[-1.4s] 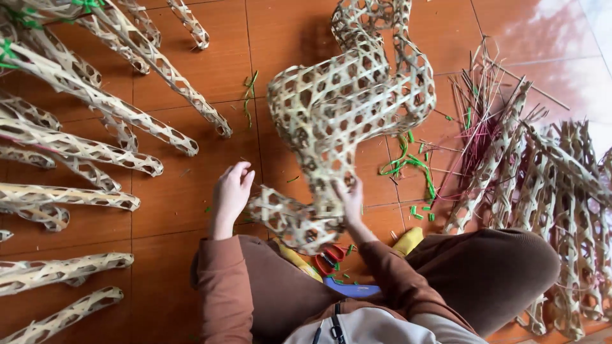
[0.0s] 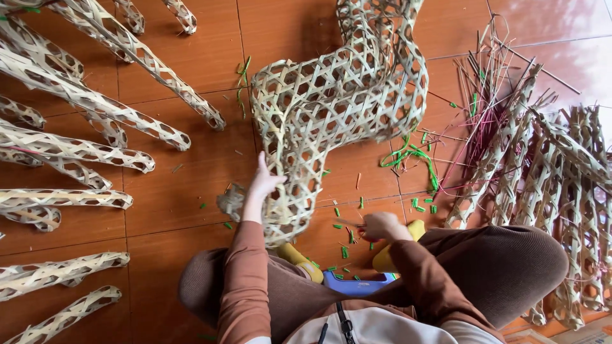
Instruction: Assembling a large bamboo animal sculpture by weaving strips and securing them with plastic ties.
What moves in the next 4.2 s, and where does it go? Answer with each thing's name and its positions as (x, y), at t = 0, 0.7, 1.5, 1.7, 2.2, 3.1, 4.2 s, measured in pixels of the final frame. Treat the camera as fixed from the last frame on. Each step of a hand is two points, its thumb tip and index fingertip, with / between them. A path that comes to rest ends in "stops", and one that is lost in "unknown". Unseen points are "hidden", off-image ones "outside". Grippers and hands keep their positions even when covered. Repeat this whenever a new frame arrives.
woven bamboo animal body with bent neck and head: (339, 118) (332, 124) (328, 128) (336, 128) (336, 129) (329, 135) (317, 128)
woven bamboo animal body with tapered prongs: (318, 76) (315, 81) (298, 84) (292, 81) (299, 86) (300, 91) (306, 50)
red-handled scissors: (361, 227) (360, 111) (323, 110) (319, 109) (313, 155) (362, 123) (382, 85)
left hand: (285, 178)/(261, 152) (267, 181)/(246, 150) (266, 178)/(247, 149) (267, 177)/(247, 150) (267, 177)/(249, 150) (263, 181)/(247, 155) (233, 159)/(231, 129)
right hand: (367, 237)/(369, 230) (356, 133)/(362, 114) (330, 131)/(331, 113) (319, 130)/(325, 108) (318, 173)/(320, 158) (363, 137)/(373, 133) (380, 95)/(387, 98)

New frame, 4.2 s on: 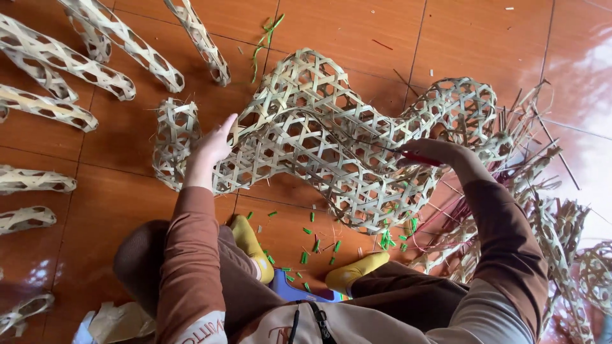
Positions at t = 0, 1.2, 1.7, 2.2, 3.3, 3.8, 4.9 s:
woven bamboo animal body with bent neck and head: (320, 153) (336, 163) (331, 166) (341, 158) (373, 161) (402, 204) outside
woven bamboo animal body with tapered prongs: (339, 107) (353, 114) (350, 116) (362, 114) (424, 104) (408, 7) (434, 93)
red-handled scissors: (402, 154) (382, 150) (379, 157) (377, 221) (387, 210) (421, 247) (491, 234)
left hand: (222, 147)/(234, 114) (240, 149)/(245, 116) (238, 144)/(245, 113) (266, 139)/(253, 109) (297, 114)/(284, 101) (295, 93)/(277, 86) (329, 176)/(329, 186)
right hand: (396, 152)/(401, 156) (377, 157)/(378, 157) (367, 168)/(376, 166) (370, 216)/(373, 206) (382, 219)/(391, 210) (417, 250)/(424, 243) (476, 244)/(487, 236)

